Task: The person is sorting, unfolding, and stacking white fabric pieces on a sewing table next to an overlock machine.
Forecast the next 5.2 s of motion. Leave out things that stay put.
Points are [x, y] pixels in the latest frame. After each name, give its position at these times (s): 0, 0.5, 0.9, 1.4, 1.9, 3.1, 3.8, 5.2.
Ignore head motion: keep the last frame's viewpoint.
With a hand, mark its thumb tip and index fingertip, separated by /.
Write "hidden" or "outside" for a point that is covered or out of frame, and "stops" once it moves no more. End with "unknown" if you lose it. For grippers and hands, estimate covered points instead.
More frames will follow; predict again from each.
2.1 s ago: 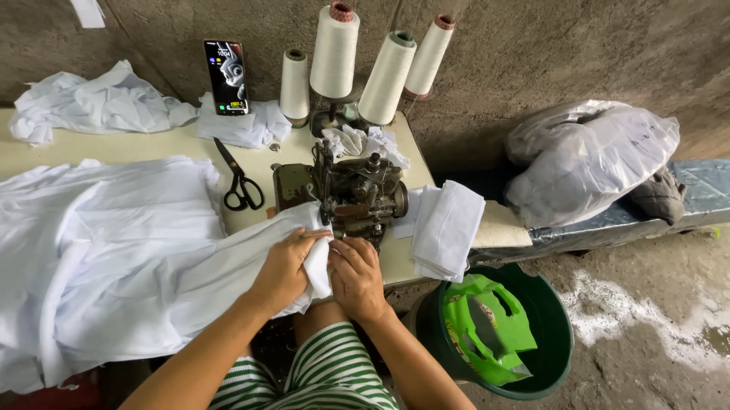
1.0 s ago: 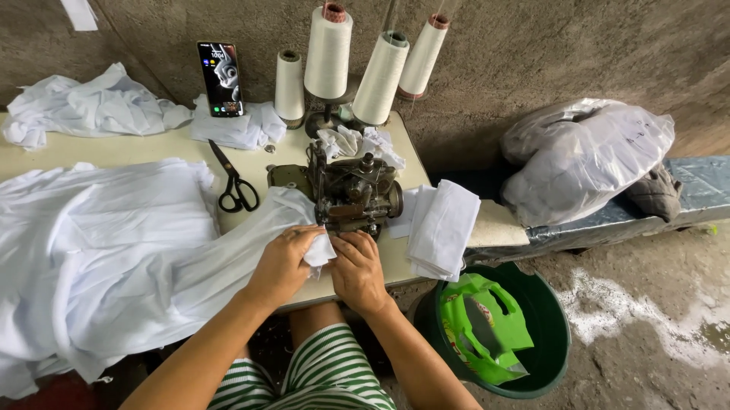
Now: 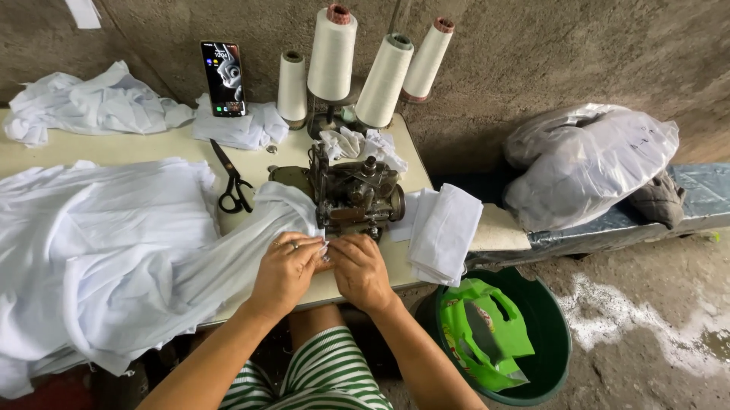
white fabric garment: [226, 264] [215, 273] [207, 287] [222, 325] [321, 316] [299, 338] [197, 332] [272, 295]
left hand: [321, 252]/[324, 248] [318, 241]/[319, 242] [278, 219]/[280, 204] [308, 300]/[280, 273] [320, 297]/[310, 295] [271, 316]/[257, 316] [224, 299]/[241, 240] [315, 232]/[311, 220]
right hand: [335, 257]/[326, 253] [351, 259]/[341, 251] [331, 276]/[322, 268] [318, 261]/[317, 266] [350, 307]/[351, 300] [394, 304]/[400, 311] [274, 195]/[261, 194] [309, 301]/[304, 300]

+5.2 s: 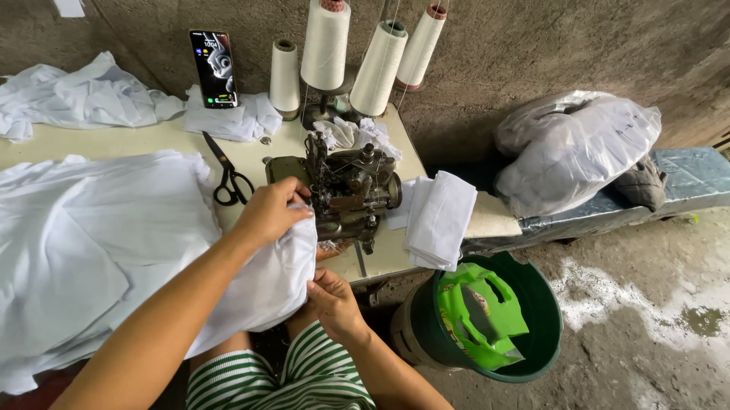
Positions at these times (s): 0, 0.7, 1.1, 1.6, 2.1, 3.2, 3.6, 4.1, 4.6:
white fabric garment: [271, 279] [280, 282] [282, 285] [296, 284] [214, 268] [191, 276] [186, 278] [189, 278] [194, 271]
left hand: [311, 216]/[307, 203] [339, 250]/[323, 220] [344, 250]/[326, 214] [281, 329]/[277, 319] [309, 236]/[314, 222] [316, 246]/[317, 227] [311, 237]/[315, 227] [310, 235]/[308, 221] [310, 233]/[308, 222]
right hand: [308, 284]/[303, 283] [325, 295]/[319, 295] [328, 288]/[319, 290] [326, 288]/[322, 290] [321, 289]/[318, 292] [311, 285]/[314, 279] [308, 271]/[309, 270] [310, 297]/[309, 289] [312, 297]/[310, 292]

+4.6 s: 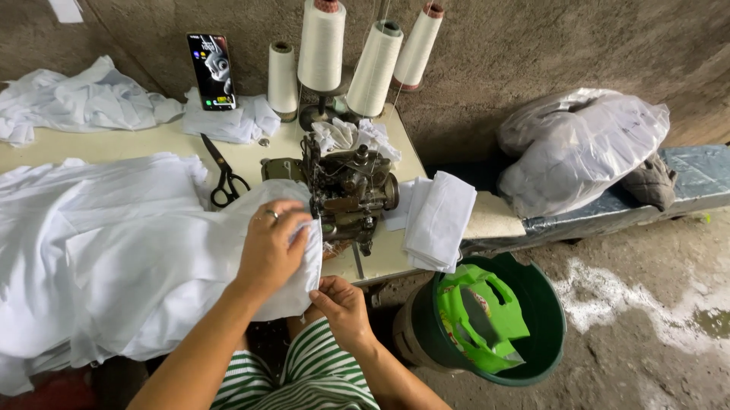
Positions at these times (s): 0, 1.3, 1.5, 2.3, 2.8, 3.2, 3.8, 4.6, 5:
white fabric garment: [194, 268] [187, 264] [183, 259] [308, 273] [200, 236] [117, 250] [59, 85] [60, 104] [60, 104]
left hand: [309, 230]/[308, 220] [315, 240]/[301, 203] [308, 230]/[299, 187] [323, 295]/[297, 262] [151, 204]/[168, 196] [9, 184]/[41, 170] [58, 119]/[25, 141] [72, 273]/[42, 271] [201, 265]/[197, 268]
right hand: [311, 294]/[309, 289] [308, 260]/[309, 255] [308, 266]/[310, 259] [327, 247]/[312, 251] [271, 313]/[256, 268] [280, 264]/[281, 270] [282, 291]/[274, 276] [244, 328]/[241, 323] [243, 328]/[241, 321]

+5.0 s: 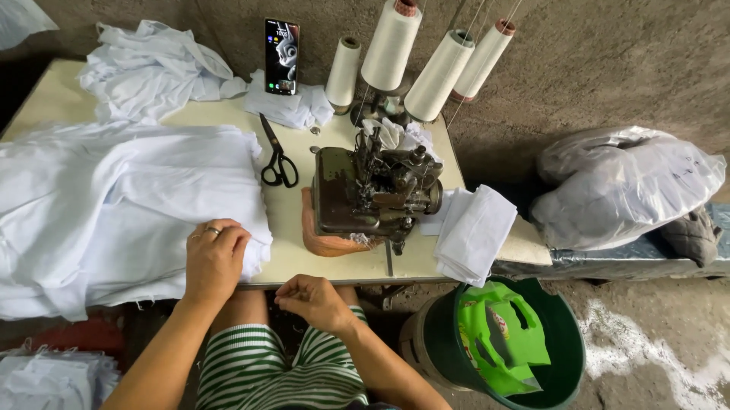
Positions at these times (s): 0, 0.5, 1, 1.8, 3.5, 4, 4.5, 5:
white fabric garment: [131, 216] [141, 219] [150, 221] [161, 216] [204, 240] [191, 243] [198, 247] [190, 244]
left hand: [248, 237]/[245, 239] [256, 254]/[254, 257] [281, 279]/[277, 256] [287, 259]/[289, 256] [301, 110]/[306, 113] [343, 222]/[346, 212] [377, 242]/[367, 208] [415, 264]/[417, 251]
right hand: [278, 303]/[277, 296] [280, 275]/[274, 274] [292, 260]/[293, 267] [300, 257]/[297, 260] [342, 318]/[313, 297] [318, 289]/[317, 290] [355, 287]/[351, 285] [458, 256]/[460, 257]

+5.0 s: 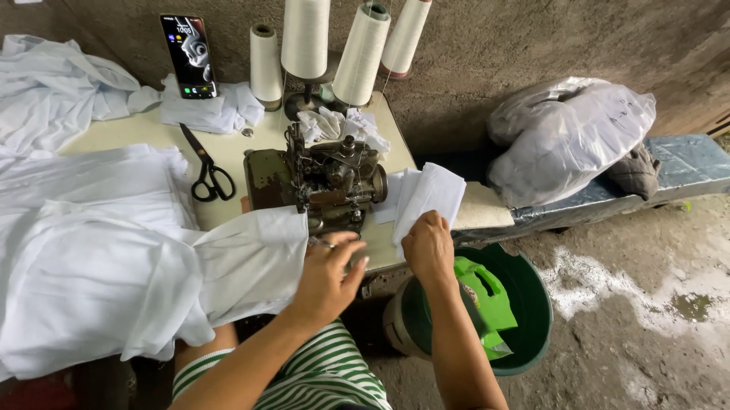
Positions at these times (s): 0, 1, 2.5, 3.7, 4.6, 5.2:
small white fabric strip: [431, 203] [434, 204] [321, 307] [295, 348] [286, 336] [287, 291]
left hand: [366, 258]/[365, 244] [417, 230]/[408, 219] [329, 276]/[330, 275] [307, 314]/[310, 312] [273, 286]/[252, 284] [262, 233]/[261, 223]
right hand: [412, 239]/[415, 238] [421, 235]/[423, 236] [342, 324]/[327, 245] [311, 345]/[287, 294] [302, 380]/[304, 371] [311, 332]/[317, 340]

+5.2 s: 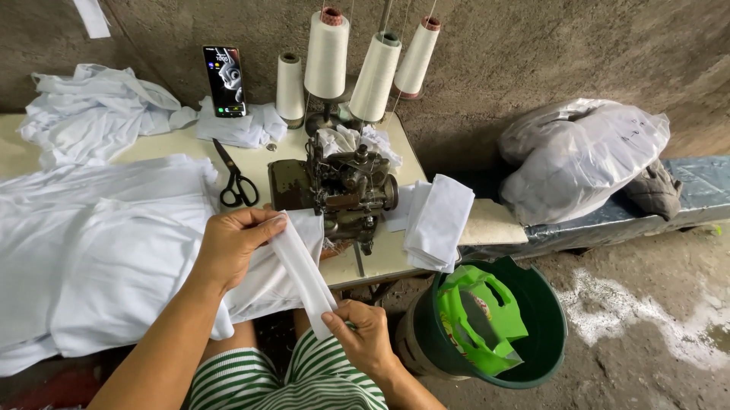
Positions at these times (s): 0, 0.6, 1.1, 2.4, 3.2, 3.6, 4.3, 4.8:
small white fabric strip: [303, 274] [309, 269] [305, 269] [251, 357] [302, 275] [302, 306] [271, 301] [303, 272]
left hand: [283, 224]/[282, 216] [310, 213]/[304, 202] [307, 212]/[303, 208] [258, 326]/[267, 323] [311, 251]/[313, 249] [290, 305]/[300, 305] [271, 289]/[274, 287] [304, 261]/[307, 260]
right hand: [324, 317]/[329, 326] [308, 310]/[320, 302] [303, 313]/[307, 314] [290, 284]/[288, 286] [324, 212]/[325, 216] [317, 272]/[319, 258] [303, 265]/[302, 261] [324, 221]/[327, 227]

